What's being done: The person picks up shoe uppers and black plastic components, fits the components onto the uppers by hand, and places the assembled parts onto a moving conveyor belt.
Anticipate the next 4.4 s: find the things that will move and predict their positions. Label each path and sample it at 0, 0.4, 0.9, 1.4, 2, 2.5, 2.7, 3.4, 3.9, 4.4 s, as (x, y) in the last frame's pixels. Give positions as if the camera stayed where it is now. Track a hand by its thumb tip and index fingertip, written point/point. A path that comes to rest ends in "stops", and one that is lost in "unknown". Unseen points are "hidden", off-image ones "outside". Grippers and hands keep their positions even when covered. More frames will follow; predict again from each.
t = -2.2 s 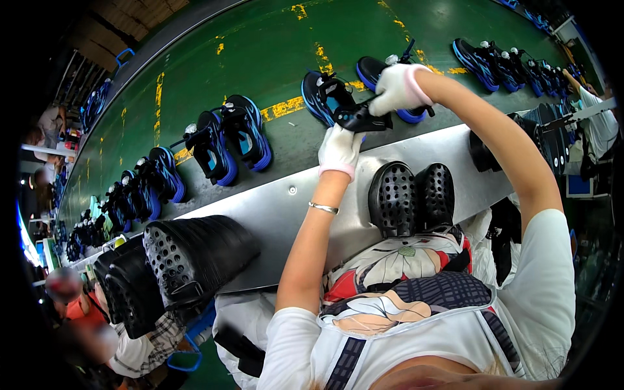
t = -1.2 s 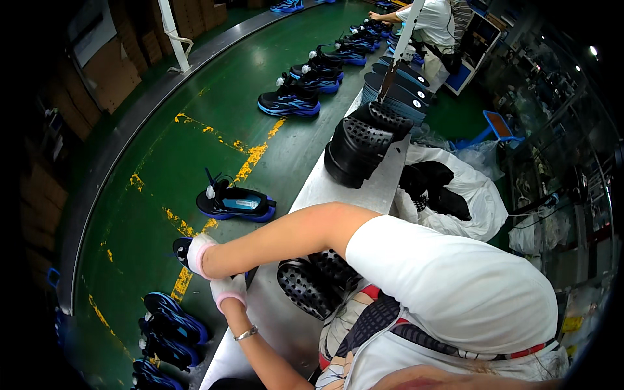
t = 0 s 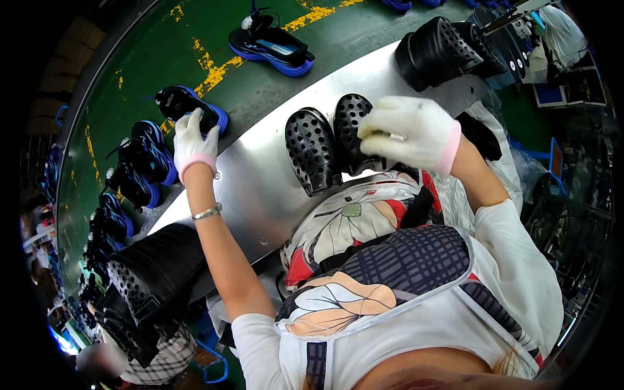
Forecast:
black and blue sneaker: (192, 109) (177, 129) stops
black and blue sneaker: (271, 47) (271, 47) (271, 47) (271, 47) (249, 45) (262, 42) (260, 48) (260, 59) (255, 66) (224, 73)
black perforated plastic insert: (354, 125) (347, 124) (294, 116) (266, 82) (335, 36) (335, 47) (321, 58) (278, 61) hidden hidden
left hand: (212, 124)/(198, 112) (237, 122)/(224, 108) (229, 117)/(307, 102) (276, 101)/(271, 90) (308, 56)/(294, 56) (301, 68)/(294, 65) (292, 78)/(288, 76) (297, 87)/(291, 79) (300, 91)/(287, 91) (292, 95)/(279, 92)
right hand: (371, 149)/(370, 134) (371, 160)/(368, 136) (370, 129)/(342, 103) (329, 97)/(314, 74) (367, 49)/(367, 43) (368, 52)/(368, 47) (351, 63)/(355, 57) (277, 48)/(305, 34) (266, 79)/(274, 71) (247, 71)/(245, 66)

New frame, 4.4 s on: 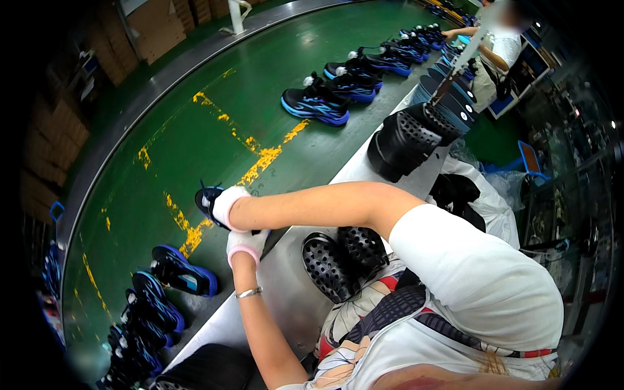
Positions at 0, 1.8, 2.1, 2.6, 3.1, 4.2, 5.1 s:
black and blue sneaker: (211, 203) (245, 191) (243, 193) (237, 193) (226, 197) (220, 244) (220, 244)
black and blue sneaker: (315, 105) (338, 105) (311, 148) (305, 177) (279, 197) stops
black and blue sneaker: (351, 86) (343, 84) (310, 123) (307, 147) (304, 173) stops
black perforated plastic insert: (328, 266) (328, 266) (328, 266) (328, 266) (328, 266) (328, 266) (356, 259)
left hand: (276, 221)/(264, 218) (287, 208)/(278, 209) (286, 210)/(276, 211) (280, 210)/(269, 208) (254, 215)/(250, 209) (274, 263)/(262, 253) (311, 243)/(304, 237)
right hand: (233, 208)/(230, 202) (344, 83)/(345, 78) (316, 121)/(313, 111) (312, 144)/(306, 130) (357, 159)/(348, 147) (375, 291)/(362, 271) (391, 255)/(384, 249)

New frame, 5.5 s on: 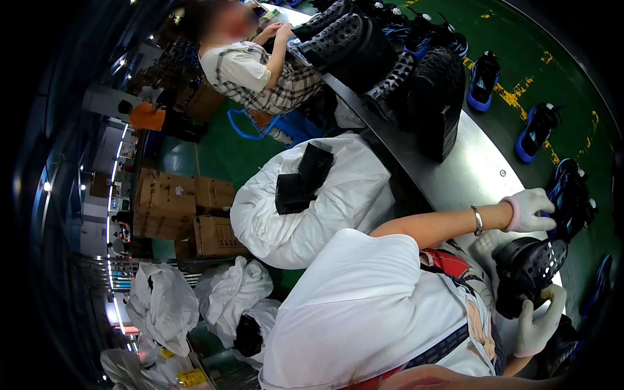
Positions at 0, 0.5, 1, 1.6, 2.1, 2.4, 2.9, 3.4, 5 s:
black perforated plastic insert: (539, 265) (537, 259) (541, 259) (537, 230) (538, 225) (541, 226) (539, 227) (531, 210) (537, 222)
left hand: (551, 226)/(548, 215) (567, 226)/(565, 239) (569, 234)/(566, 232) (553, 194)/(555, 204) (549, 201)/(549, 199) (554, 191)/(554, 207) (552, 198)/(552, 204) (536, 188)/(541, 187) (553, 189)/(557, 201)
right hand: (529, 310)/(544, 295) (535, 299)/(550, 278) (528, 290)/(540, 279) (537, 280)/(535, 288) (539, 277)/(540, 284) (541, 274)/(543, 280) (540, 278)/(539, 285) (541, 274)/(540, 280) (541, 275)/(540, 276)

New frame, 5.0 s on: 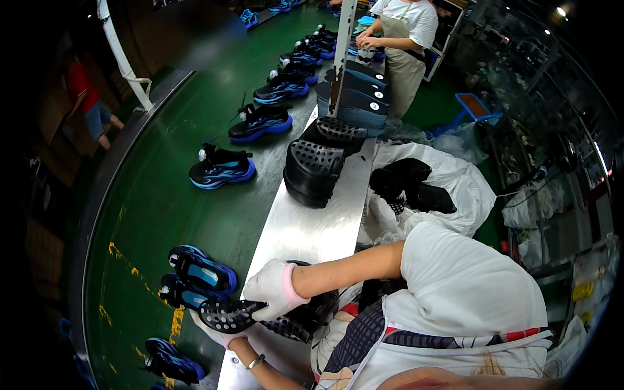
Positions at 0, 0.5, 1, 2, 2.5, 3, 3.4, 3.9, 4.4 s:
black and blue sneaker: (182, 292) (180, 310) (190, 284) (180, 296) (178, 289) (180, 291) (189, 289) (195, 273) (187, 289)
black and blue sneaker: (202, 270) (202, 270) (202, 270) (202, 270) (202, 270) (195, 258) (200, 250) (200, 240) (195, 246)
black perforated plastic insert: (230, 315) (219, 295) (195, 261) hidden hidden hidden hidden hidden hidden
left hand: (195, 307)/(200, 289) (222, 301)/(208, 297) (218, 272)/(216, 272) (227, 290)/(220, 292) (222, 285)/(216, 286) (223, 286)/(217, 291) (188, 290)/(183, 299) (192, 273)/(191, 284) (193, 291)/(184, 293)
right hand: (262, 312)/(264, 296) (228, 292)/(235, 274) (184, 258)/(189, 247) (201, 284)/(197, 281) (191, 278)/(186, 275) (223, 275)/(217, 262) (226, 253)/(224, 249) (221, 260)/(216, 251) (317, 238)/(313, 234)

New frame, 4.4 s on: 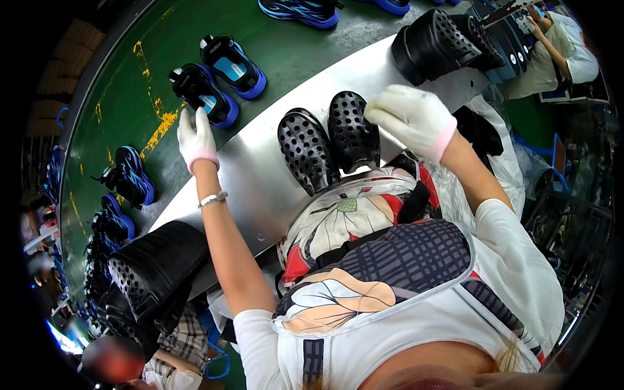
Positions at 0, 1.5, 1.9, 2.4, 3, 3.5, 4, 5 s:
black and blue sneaker: (233, 66) (233, 66) (233, 66) (224, 67) (221, 75) (216, 75) (214, 78) (181, 110)
black and blue sneaker: (300, 10) (300, 10) (300, 10) (300, 10) (300, 10) (300, 10) (300, 10) (278, 8)
black perforated plastic insert: (352, 127) (260, 115) (268, 102) (241, 71) hidden hidden hidden hidden
left hand: (199, 109)/(189, 110) (244, 113)/(239, 91) (237, 108)/(239, 92) (253, 91)/(246, 83) (256, 99)/(250, 101) (256, 95)/(246, 100) (253, 93)/(241, 94) (306, 29)/(298, 15)
right hand: (376, 119)/(372, 112) (289, 137)/(290, 100) (285, 121)/(306, 101) (241, 68)/(271, 54) (212, 82)/(223, 78) (228, 85)/(223, 79) (227, 79)/(237, 75) (395, 116)/(397, 116)

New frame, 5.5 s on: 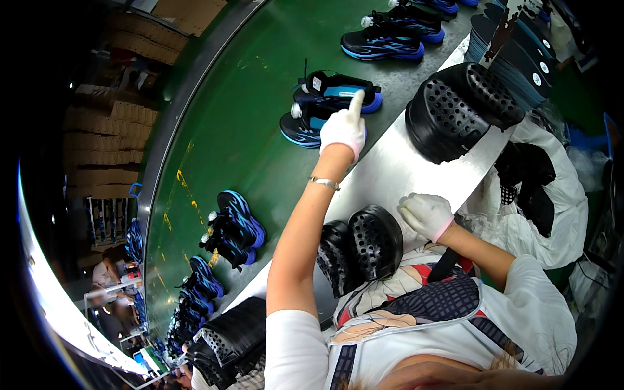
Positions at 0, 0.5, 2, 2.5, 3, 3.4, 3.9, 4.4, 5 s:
black and blue sneaker: (307, 125) (293, 140) (269, 201) (269, 201) (269, 201) (260, 194) (264, 187) stops
black and blue sneaker: (337, 93) (328, 118) (300, 137) stops
black perforated plastic insert: (333, 256) (333, 256) (336, 253) (305, 265) (285, 249) (290, 201) (277, 182) hidden hidden
left hand: (361, 121)/(359, 97) (332, 147)/(325, 137) (292, 232)/(282, 219) (250, 272)/(285, 226) (243, 253)/(258, 240) (284, 220)/(277, 209) (304, 198)/(296, 196) (312, 195)/(305, 196) (310, 198)/(304, 198)
right hand: (404, 210)/(408, 208) (404, 208)/(408, 206) (354, 288)/(352, 273) (332, 298)/(318, 287) (300, 271)/(303, 250) (297, 215)/(303, 200) (275, 186)/(281, 172) (286, 192)/(288, 183) (280, 193)/(280, 186)

